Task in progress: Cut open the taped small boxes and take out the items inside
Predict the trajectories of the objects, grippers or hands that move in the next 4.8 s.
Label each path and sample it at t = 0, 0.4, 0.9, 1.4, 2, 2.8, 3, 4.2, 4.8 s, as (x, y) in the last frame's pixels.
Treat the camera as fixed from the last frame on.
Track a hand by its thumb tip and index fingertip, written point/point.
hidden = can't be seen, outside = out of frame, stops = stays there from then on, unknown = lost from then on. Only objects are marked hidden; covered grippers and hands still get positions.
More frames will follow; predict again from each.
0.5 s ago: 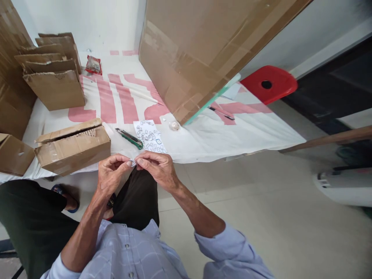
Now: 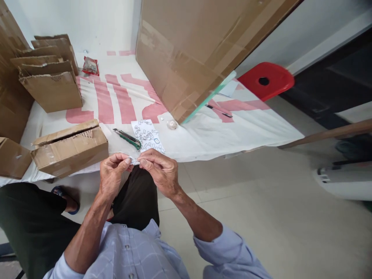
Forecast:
small roll of clear tape: (172, 125) (172, 125) (172, 125) (172, 125) (172, 125) (172, 125) (172, 125) (169, 127) (119, 193)
strip of clear tape: (135, 161) (139, 160) (146, 158) (151, 161) (153, 170) (177, 157) (180, 156) (195, 156) (153, 190)
small white crumpled scrap: (131, 161) (134, 159) (142, 154) (142, 141) (143, 118) (144, 110) (144, 110) hidden hidden
left hand: (134, 159)/(130, 162) (138, 157)/(133, 159) (148, 150)/(140, 151) (145, 139)/(137, 142) (144, 121)/(146, 122) (143, 121)/(144, 122) (143, 120)/(144, 122) (174, 133)/(175, 123) (131, 208)/(125, 186)
right hand: (140, 160)/(136, 165) (144, 160)/(138, 164) (153, 161)/(145, 159) (161, 167)/(154, 164) (162, 173)/(157, 173) (186, 159)/(179, 163) (190, 157)/(181, 160) (207, 162)/(194, 164) (169, 192)/(157, 189)

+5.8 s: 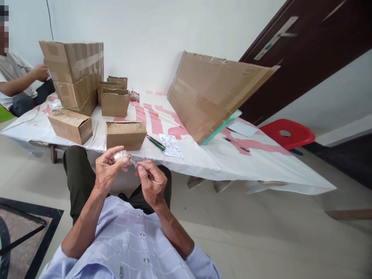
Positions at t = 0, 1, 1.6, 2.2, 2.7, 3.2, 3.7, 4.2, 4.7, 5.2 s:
small roll of clear tape: (121, 157) (125, 160) (125, 158) (118, 156) (130, 162) (128, 160) (136, 163) (129, 163) (131, 166) (136, 170)
strip of clear tape: (134, 163) (136, 165) (134, 166) (142, 162) (141, 165) (136, 164) hidden hidden hidden hidden
left hand: (130, 158)/(124, 148) (129, 164)/(127, 149) (129, 161)/(127, 155) (119, 158)/(117, 151) (132, 167)/(129, 157) (132, 162)/(127, 155) (134, 167)/(142, 160) (133, 164)/(131, 161) (131, 162)/(129, 161) (138, 172)/(137, 163)
right hand: (140, 167)/(135, 169) (143, 167)/(137, 170) (140, 169)/(135, 174) (150, 163)/(145, 169) (145, 164)/(143, 170) (140, 167)/(138, 175) (140, 165)/(134, 172) (135, 168)/(135, 165) (144, 163)/(135, 167) (139, 165)/(135, 170)

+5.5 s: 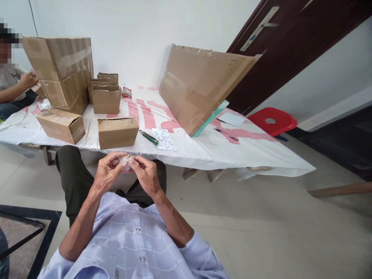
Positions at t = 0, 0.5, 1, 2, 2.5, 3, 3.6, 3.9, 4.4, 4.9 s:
small roll of clear tape: (126, 163) (126, 163) (128, 163) (130, 162) (130, 160) (131, 162) (131, 159) (130, 158) (127, 161) (134, 157)
left hand: (130, 164)/(128, 157) (129, 158)/(127, 159) (131, 161)/(128, 160) (135, 163)/(135, 161) (133, 163)/(135, 161) (133, 162)/(135, 160) (134, 162)/(135, 157) (135, 161)/(135, 158) (133, 159)/(132, 161) (137, 161)/(135, 154)
right hand: (129, 159)/(126, 164) (129, 160)/(126, 164) (133, 157)/(129, 171) (133, 158)/(127, 167) (135, 156)/(130, 170) (139, 158)/(135, 169) (137, 159)/(131, 165) (132, 159)/(131, 163) (132, 159)/(129, 163) (141, 154)/(136, 160)

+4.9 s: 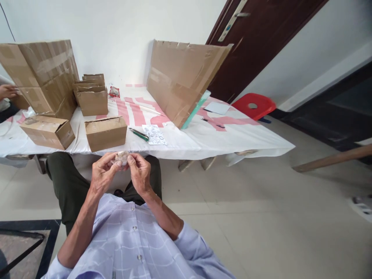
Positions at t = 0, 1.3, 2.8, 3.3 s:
left hand: (124, 162)/(123, 155) (116, 159)/(121, 157) (121, 161)/(123, 172) (120, 157)/(127, 159)

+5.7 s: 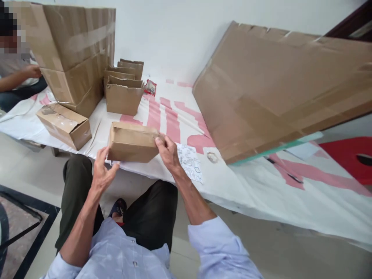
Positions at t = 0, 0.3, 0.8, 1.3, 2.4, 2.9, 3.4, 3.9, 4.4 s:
small cardboard box: (134, 143) (141, 150) (134, 155) (133, 161) (137, 160) (138, 155) stops
green utility knife: (169, 154) (169, 154) (169, 154) (169, 154) (169, 154) (170, 153) (163, 141) (171, 152) (170, 159)
left hand: (118, 161)/(112, 146) (124, 170)/(127, 158) (109, 153)/(110, 149) (116, 165)/(117, 141) (120, 169)/(122, 144) (122, 169)/(122, 136) (123, 169)/(122, 135) (122, 171)/(120, 137) (125, 170)/(123, 135)
right hand: (157, 137)/(155, 137) (171, 147)/(166, 146) (159, 154)/(158, 149) (160, 181)/(155, 175) (168, 135)/(165, 143) (167, 157)/(170, 156) (171, 146)/(169, 146) (174, 144)/(176, 150) (136, 161)/(132, 156)

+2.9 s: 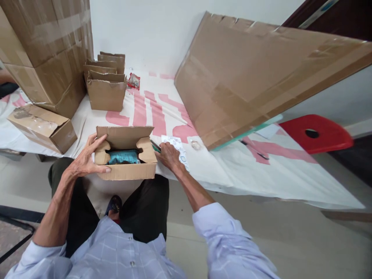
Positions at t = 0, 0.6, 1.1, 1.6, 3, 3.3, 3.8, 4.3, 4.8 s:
small cardboard box: (126, 154) (126, 152) (125, 154) (126, 153) (123, 165) (123, 165) (123, 165) (123, 165) (124, 141)
green utility knife: (157, 147) (148, 138) (158, 146) (156, 149) stops
colorful printed packet with teal side: (124, 157) (124, 157) (124, 157) (119, 157) (115, 132) (114, 140) (108, 128) (113, 135) (77, 84)
left hand: (110, 171)/(108, 136) (112, 170)/(107, 135) (111, 173)/(106, 137) (113, 171)/(108, 135) (104, 121)/(99, 120) (101, 129)/(96, 133) (91, 124)/(92, 120) (95, 137)/(94, 129) (71, 96)/(63, 96)
right hand: (155, 152)/(158, 150) (155, 142)/(154, 142) (159, 139)/(162, 144) (125, 160)/(120, 156) (129, 118)/(131, 118) (124, 124)/(130, 127) (129, 117)/(131, 111) (131, 124)/(131, 115) (140, 138)/(142, 137)

